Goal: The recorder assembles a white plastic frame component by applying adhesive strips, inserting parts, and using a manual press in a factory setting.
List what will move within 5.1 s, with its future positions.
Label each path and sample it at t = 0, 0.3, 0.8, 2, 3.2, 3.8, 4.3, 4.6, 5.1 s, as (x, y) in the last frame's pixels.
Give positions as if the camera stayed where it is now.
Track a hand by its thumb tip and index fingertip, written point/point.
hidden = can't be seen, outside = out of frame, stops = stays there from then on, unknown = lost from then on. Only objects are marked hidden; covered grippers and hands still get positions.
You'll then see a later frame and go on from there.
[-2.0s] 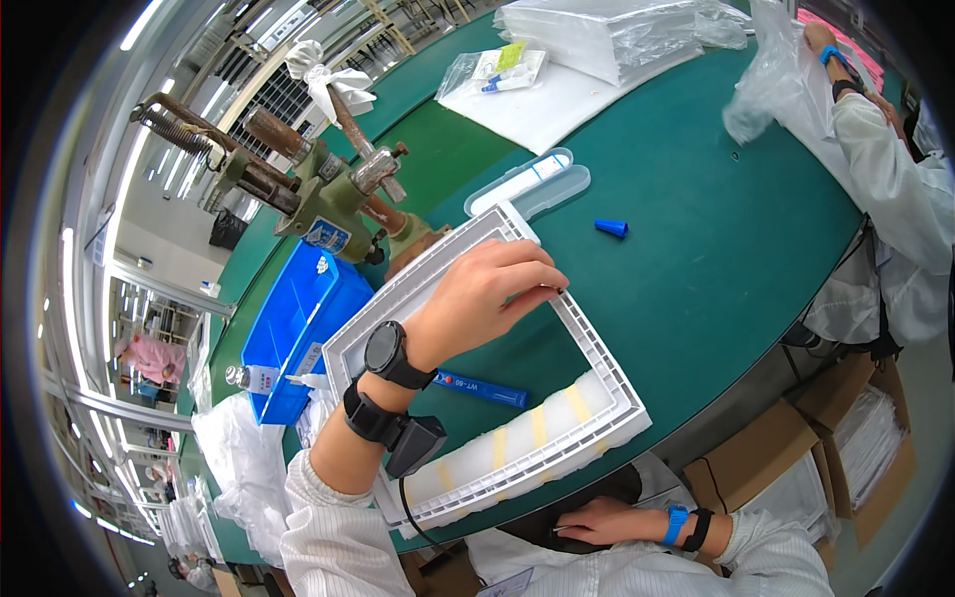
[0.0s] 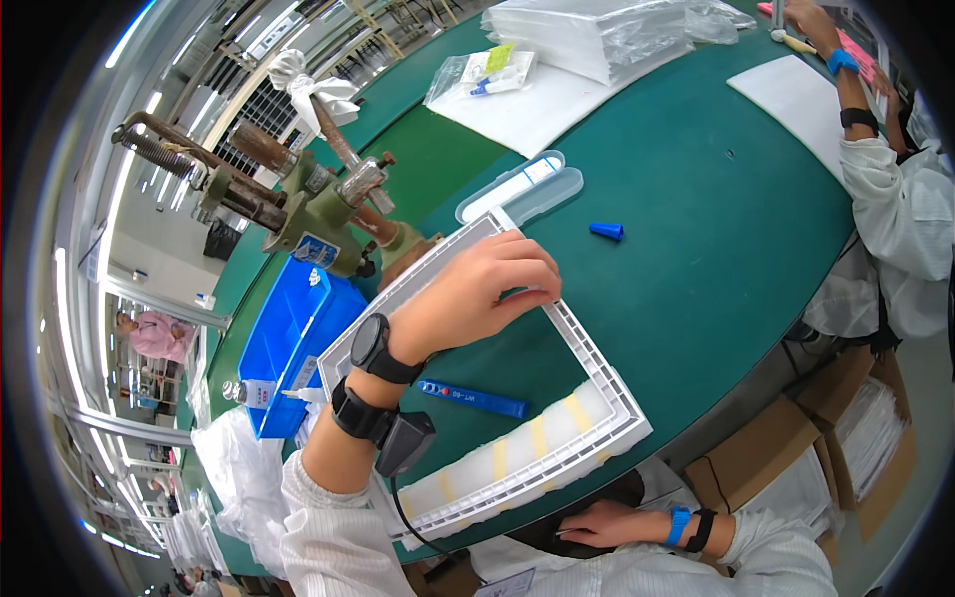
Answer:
white plastic frame: (485, 378) (492, 368) (499, 357) (491, 366) (453, 378) stops
white wiping cloth: hidden hidden hidden hidden (328, 418) (328, 418) (309, 417) (290, 434) (226, 400)
white wiping cloth: hidden hidden hidden hidden (320, 456) (320, 456) (288, 450) (266, 444) (312, 423)
left hand: (544, 304)/(549, 300) (535, 321)/(546, 316) (535, 306)/(550, 306) (549, 294)/(557, 305) (418, 521)/(476, 509) (325, 443)/(320, 440) (285, 426)/(271, 404) (265, 434)/(252, 418) (325, 421)/(324, 413)
right hand: (564, 541)/(566, 536) (558, 546)/(558, 540) (568, 537)/(547, 521) (635, 514)/(622, 507) (669, 254)/(668, 262) (464, 443)/(477, 433) (298, 447)/(297, 413) (250, 414)/(265, 403) (193, 371)/(195, 367)

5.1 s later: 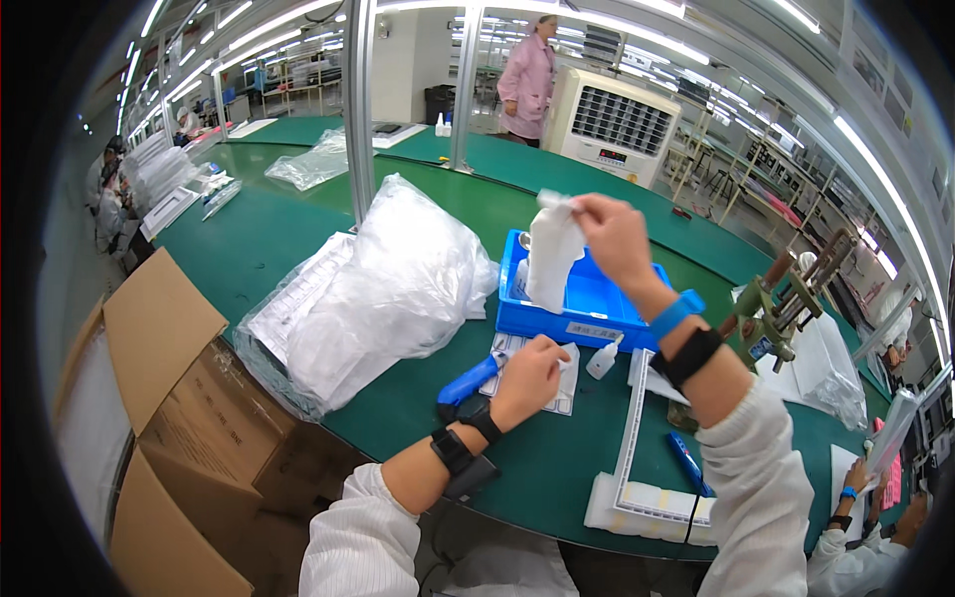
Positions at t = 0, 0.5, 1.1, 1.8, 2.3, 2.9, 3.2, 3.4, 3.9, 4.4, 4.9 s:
white plastic frame: (692, 442) (692, 442) (692, 442) (690, 459) (688, 454) (677, 454) stops
white wiping cloth: (551, 254) (527, 271) (669, 254) (752, 478) (736, 475) (731, 481) (739, 482) (753, 483) (675, 452) (545, 366) (545, 366)
white wiping cloth: (564, 358) (511, 360) (559, 372) (559, 372) (559, 372) (559, 372) (559, 372) (559, 372) (559, 372) hidden hidden
blue marker pen: (688, 464) (688, 464) (688, 464) (688, 464) (688, 464) (688, 464) (688, 464) (688, 464) (682, 451) (677, 438) (701, 425)
left hand: (554, 363)/(563, 360) (562, 371)/(567, 372) (547, 368)/(557, 363) (604, 417)/(592, 396) (587, 416)/(579, 390) (558, 388)/(565, 416) (558, 387)/(567, 410) (561, 382)/(555, 360) (668, 451)/(675, 434) (561, 393)/(604, 356) (567, 415)/(592, 414)
right hand: (579, 209)/(572, 206) (540, 267)/(529, 260) (725, 252)/(706, 238) (767, 474)/(761, 458) (751, 492)/(759, 463) (762, 493)/(762, 472) (768, 490)/(766, 470) (778, 490)/(772, 473) (733, 446)/(715, 408) (675, 453)/(684, 440) (700, 405)/(689, 417)

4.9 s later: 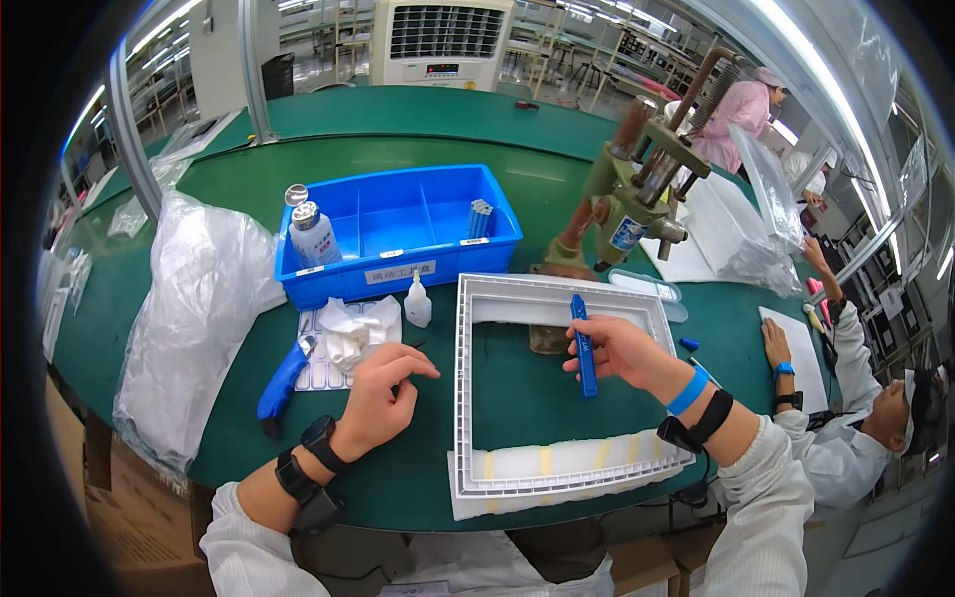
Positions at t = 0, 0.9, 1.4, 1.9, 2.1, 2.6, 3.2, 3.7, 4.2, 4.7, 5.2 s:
blue marker pen: (583, 346) (509, 381) (616, 427) (583, 396) (620, 389) (624, 393) (618, 389) (567, 382) stops
cloth-wrapped press lever: (682, 169) (682, 169) (682, 169) (682, 169) (682, 169) (682, 169) (682, 169) (682, 169) (682, 169) (655, 153) (670, 166)
small black pin: (419, 345) (419, 345) (419, 345) (419, 345) (419, 345) (419, 345) (419, 345) (419, 345) (415, 347) (414, 318) (569, 278)
left hand: (402, 384)/(428, 375) (415, 394)/(448, 378) (412, 400)/(461, 384) (414, 399)/(459, 386) (413, 399)/(455, 386) (411, 397)/(449, 386) (411, 397)/(451, 386) (419, 381)/(436, 369) (416, 352)/(416, 343) (414, 331)/(420, 310) (569, 279)/(564, 274)
right hand: (578, 321)/(570, 336) (511, 393)/(510, 385) (629, 430)/(608, 426) (593, 412)/(585, 390) (623, 379)/(616, 376) (646, 379)/(635, 383) (638, 381)/(624, 377) (750, 177)/(723, 179) (710, 17)/(674, 16) (678, 67)/(676, 73) (691, 79)/(675, 76)

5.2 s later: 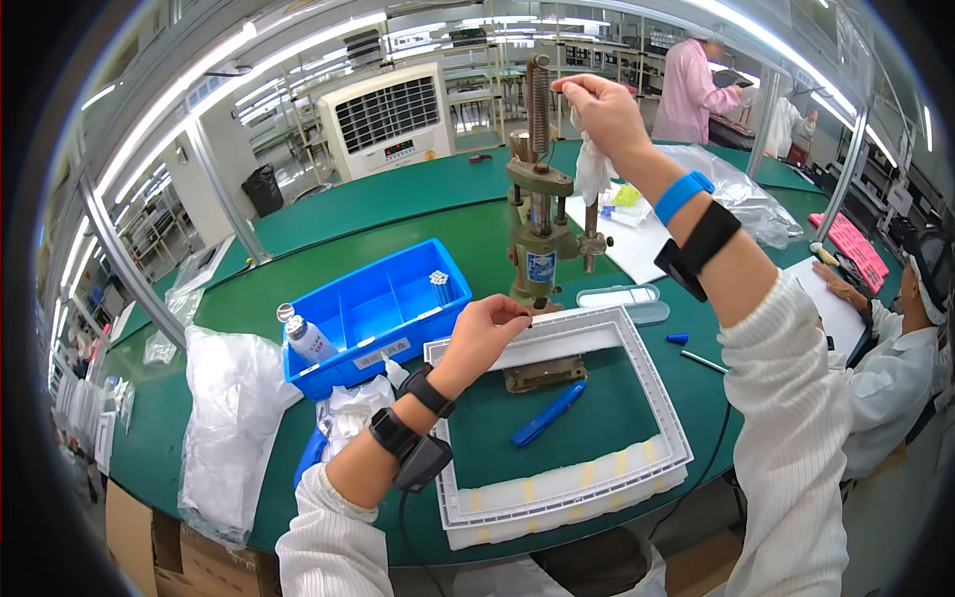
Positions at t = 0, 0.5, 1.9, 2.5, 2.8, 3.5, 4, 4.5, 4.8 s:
cloth-wrapped press lever: (592, 176) (591, 168) (594, 179) (594, 183) (595, 181) (596, 183) (606, 204) (606, 202) (609, 225)
right hand: (567, 86)/(555, 89) (566, 90)/(545, 86) (589, 90)/(570, 89) (593, 91)/(574, 90) (594, 92)/(576, 91) (596, 96)/(578, 92) (625, 134)/(604, 131) (623, 134)/(602, 129) (637, 175)/(613, 169)

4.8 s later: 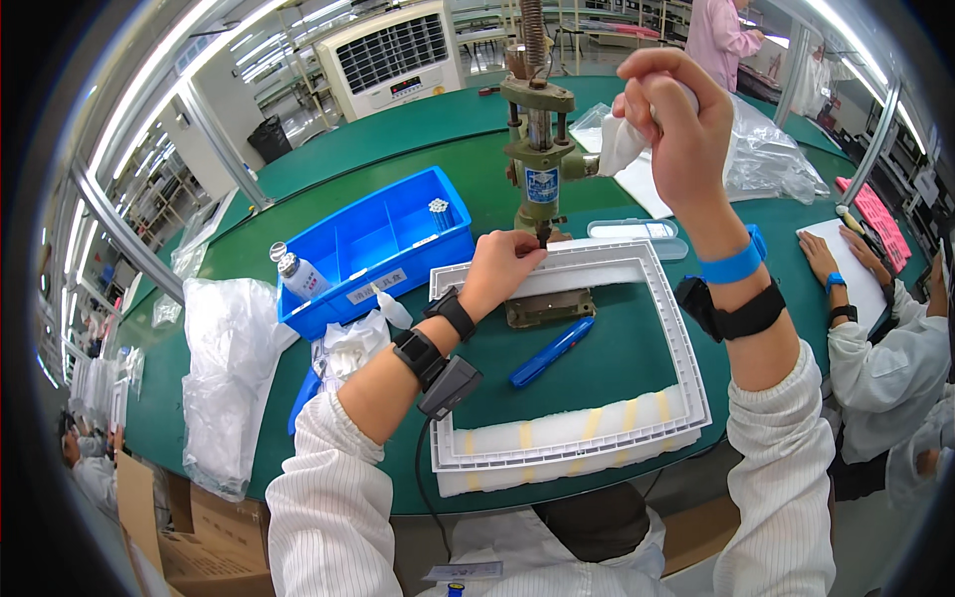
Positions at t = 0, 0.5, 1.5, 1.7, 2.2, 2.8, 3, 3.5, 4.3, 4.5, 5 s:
cloth-wrapped press lever: (619, 145) (626, 174) (618, 212) (620, 194) (624, 207) (626, 217) (629, 220) (624, 242) (594, 236) (594, 237) (635, 171)
left hand: (544, 252)/(537, 246) (544, 250)/(537, 245) (544, 251)/(535, 245) (547, 251)/(537, 246) (542, 250)/(531, 246) (540, 252)/(529, 248) (542, 253)/(532, 247) (545, 256)/(535, 251) (518, 248)/(505, 251) (520, 249)/(507, 252) (521, 244)/(512, 242)
right hand: (648, 82)/(619, 73) (665, 151)/(636, 148) (662, 252)/(641, 257) (665, 207)/(640, 222) (655, 262)/(632, 271) (648, 309)/(625, 317) (644, 317)/(632, 328) (622, 339)/(625, 345) (582, 333)/(593, 339) (582, 331)/(593, 336) (612, 219)/(607, 232)

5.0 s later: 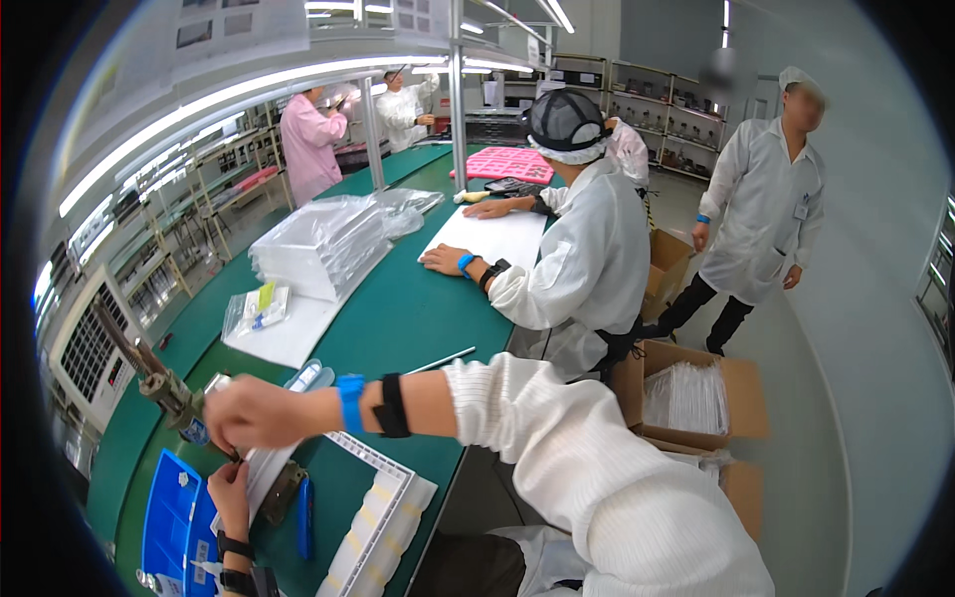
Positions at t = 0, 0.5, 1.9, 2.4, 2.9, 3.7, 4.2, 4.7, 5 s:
cloth-wrapped press lever: (218, 388) (165, 356) (165, 356) (165, 356) (165, 356) (165, 359) (178, 393) stops
small black pin: hidden hidden hidden hidden hidden (233, 492) (252, 483) hidden hidden
left hand: (241, 467)/(238, 469) (265, 493)/(268, 486) (204, 424)/(212, 422) (250, 465)/(244, 463) (241, 484)/(240, 482) (236, 498)/(235, 492) (253, 490)/(258, 486) (570, 569)/(568, 563) (535, 518)/(532, 515)
right hand: (224, 433)/(229, 443) (167, 279)/(160, 275) outside outside (187, 288)/(184, 292) (159, 288)/(161, 292) unknown

